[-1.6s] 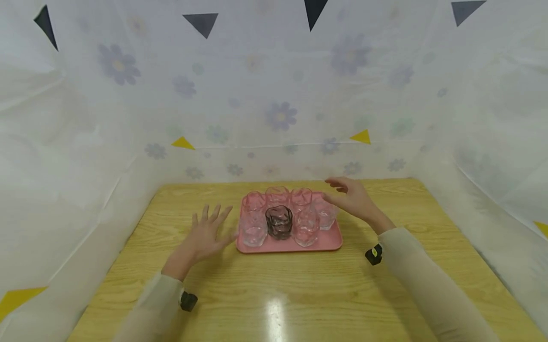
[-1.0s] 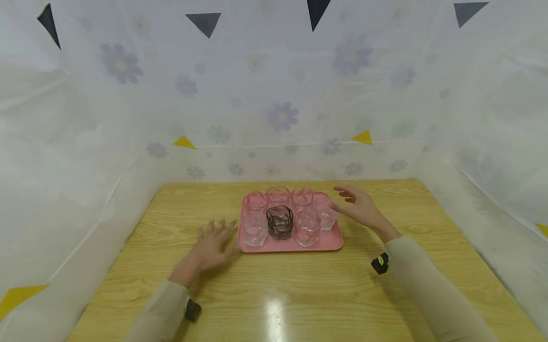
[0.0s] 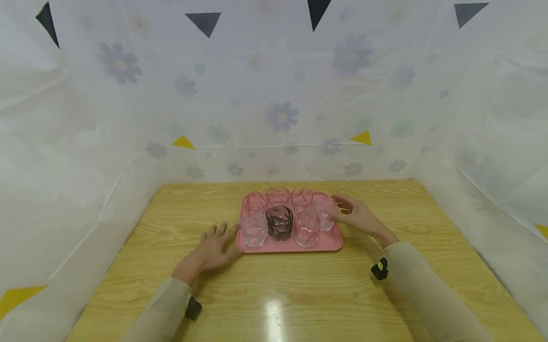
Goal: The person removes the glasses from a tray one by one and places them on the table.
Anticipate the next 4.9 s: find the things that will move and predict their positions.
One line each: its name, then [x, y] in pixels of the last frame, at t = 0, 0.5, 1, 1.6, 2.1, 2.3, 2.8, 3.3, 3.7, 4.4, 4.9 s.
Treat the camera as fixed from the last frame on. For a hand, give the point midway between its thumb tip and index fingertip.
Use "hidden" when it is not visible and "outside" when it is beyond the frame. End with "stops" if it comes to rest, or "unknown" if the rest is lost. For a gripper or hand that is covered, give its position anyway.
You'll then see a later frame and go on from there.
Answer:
clear faceted glass: [325, 215] [327, 215] [327, 215] [327, 214] [328, 212] [331, 210] [350, 204] [382, 202] [403, 202] [418, 205] [423, 206]
right hand: [334, 206] [329, 209] [328, 210] [328, 210] [328, 208] [331, 205] [352, 198] [385, 195] [408, 196] [423, 201] [430, 201]

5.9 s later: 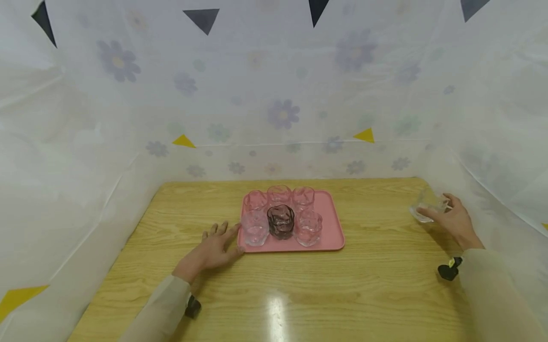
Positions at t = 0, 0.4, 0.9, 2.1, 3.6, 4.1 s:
right hand: [437, 200] [436, 189] [404, 196] [328, 220] [310, 225] [311, 226]

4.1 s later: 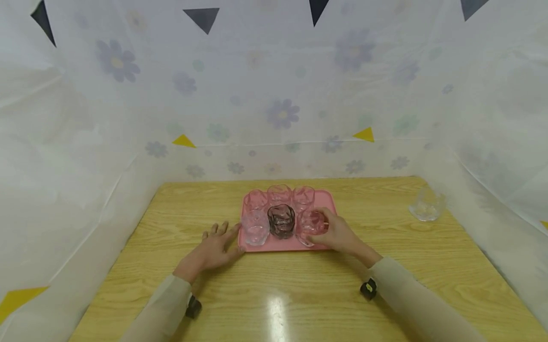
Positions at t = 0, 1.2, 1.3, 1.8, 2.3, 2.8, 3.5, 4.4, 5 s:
pink faceted glass: [312, 227] [354, 209] [358, 209] [377, 207] [393, 206] [397, 206] stops
right hand: [311, 225] [356, 204] [361, 204] [381, 201] [395, 200] [401, 199] [403, 197] [410, 192] [362, 194]

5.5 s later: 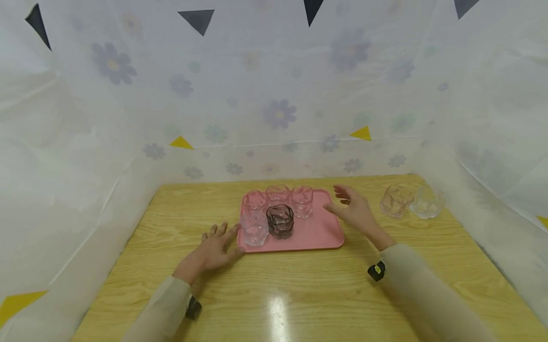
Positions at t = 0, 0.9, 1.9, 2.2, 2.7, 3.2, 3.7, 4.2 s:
pink faceted glass: [302, 202] [302, 202] [304, 202] [304, 202] [304, 202] [305, 199] [319, 196] [334, 194]
right hand: [331, 196] [309, 198] [305, 198] [305, 198] [304, 199] [306, 197] [321, 194] [337, 190]

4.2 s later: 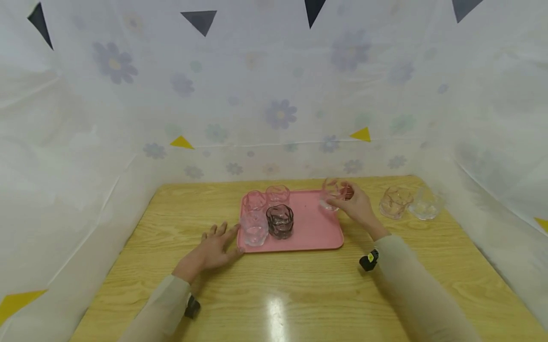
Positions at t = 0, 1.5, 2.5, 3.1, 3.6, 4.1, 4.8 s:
pink faceted glass: [334, 195] [362, 202] [369, 205] stops
right hand: [337, 191] [365, 199] [374, 200] [370, 207] [378, 197] [353, 200] [312, 209]

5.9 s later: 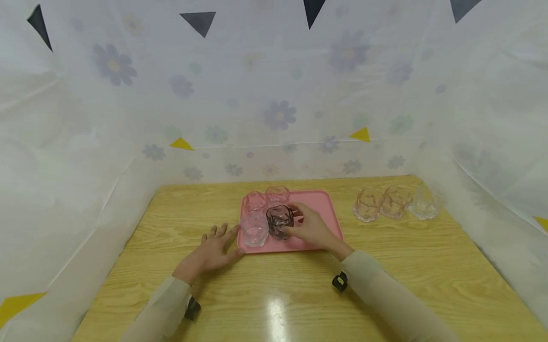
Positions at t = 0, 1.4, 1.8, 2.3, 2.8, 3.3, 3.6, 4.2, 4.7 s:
dark smoky faceted glass: [280, 221] [281, 221] [289, 219] [320, 212] [347, 211] [367, 216] [382, 218] [409, 220] [425, 221]
right hand: [286, 216] [280, 218] [288, 216] [319, 208] [347, 208] [369, 212] [384, 213] [411, 215] [428, 216]

